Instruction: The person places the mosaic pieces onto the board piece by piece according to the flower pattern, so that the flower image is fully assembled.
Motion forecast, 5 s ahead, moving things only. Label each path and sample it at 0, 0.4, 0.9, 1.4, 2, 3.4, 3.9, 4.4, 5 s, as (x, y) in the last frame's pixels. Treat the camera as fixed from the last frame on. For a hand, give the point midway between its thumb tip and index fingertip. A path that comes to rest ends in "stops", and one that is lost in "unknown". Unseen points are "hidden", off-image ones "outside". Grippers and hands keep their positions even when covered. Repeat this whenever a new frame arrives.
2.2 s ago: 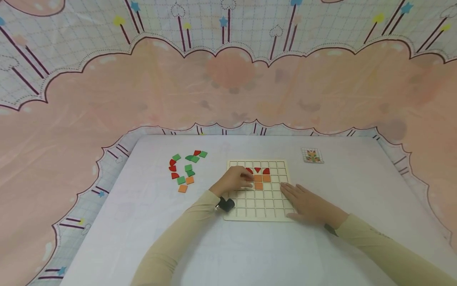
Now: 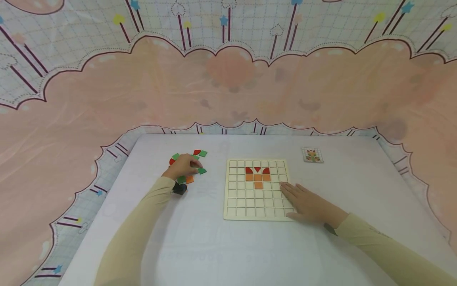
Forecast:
green quarter-circle tile: (202, 171) (203, 170) (204, 170) (201, 168) (207, 169) (210, 169) (212, 169) (233, 172) (258, 182)
left hand: (195, 170) (198, 172) (200, 172) (194, 168) (202, 171) (206, 170) (208, 171) (228, 173) (253, 184)

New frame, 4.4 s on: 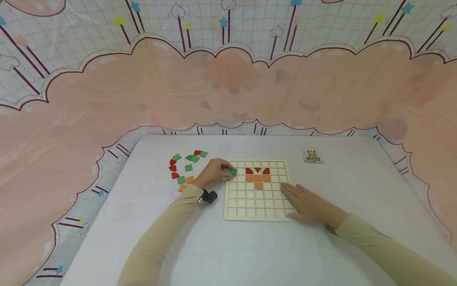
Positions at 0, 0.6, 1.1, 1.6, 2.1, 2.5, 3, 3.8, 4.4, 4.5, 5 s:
green quarter-circle tile: (233, 172) (258, 183) (265, 185) stops
left hand: (228, 173) (254, 185) (261, 187) (261, 187) (261, 187) (261, 187) (260, 186) (230, 175) (193, 158) (190, 158) (184, 158)

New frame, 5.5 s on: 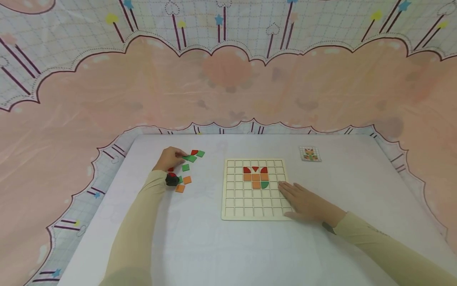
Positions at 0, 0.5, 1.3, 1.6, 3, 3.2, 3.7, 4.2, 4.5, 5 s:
green quarter-circle tile: (186, 157) (186, 156) (183, 158) (182, 160) (182, 161) (182, 161) (183, 161) (183, 162) (189, 163) (213, 166)
left hand: (181, 158) (184, 158) (182, 160) (177, 159) (178, 161) (178, 161) (179, 161) (179, 162) (186, 163) (208, 166)

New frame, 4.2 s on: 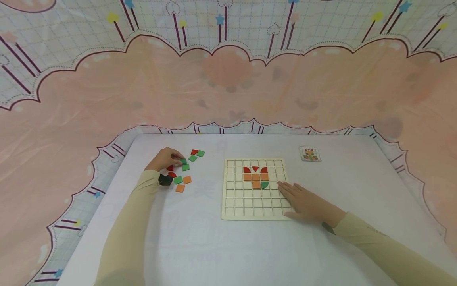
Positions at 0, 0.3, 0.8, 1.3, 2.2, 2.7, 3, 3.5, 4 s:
green quarter-circle tile: (184, 161) (189, 163) (213, 166) (235, 175) (248, 184) stops
left hand: (179, 162) (186, 163) (209, 166) (231, 176) (243, 184) (241, 184) (242, 184) (242, 183) (234, 179)

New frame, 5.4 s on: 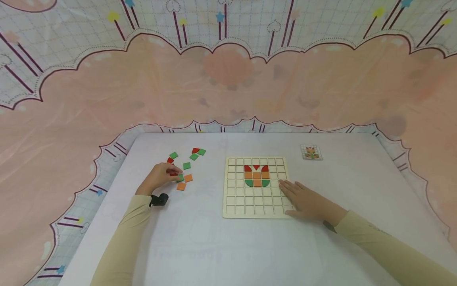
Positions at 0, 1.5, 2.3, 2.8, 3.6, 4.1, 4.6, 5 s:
green square tile: (180, 178) (180, 176) (181, 175) (181, 175) (209, 169) (235, 176) (251, 187) (257, 190)
left hand: (177, 176) (172, 178) (175, 177) (176, 177) (205, 170) (230, 177) (246, 188) (253, 192)

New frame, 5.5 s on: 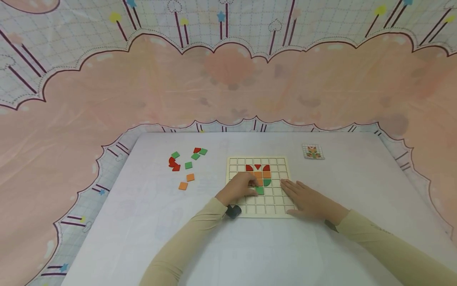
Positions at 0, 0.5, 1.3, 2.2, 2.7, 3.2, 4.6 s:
left hand: (254, 192) (254, 191) (236, 176) (192, 156) (174, 160) (172, 168) (177, 171)

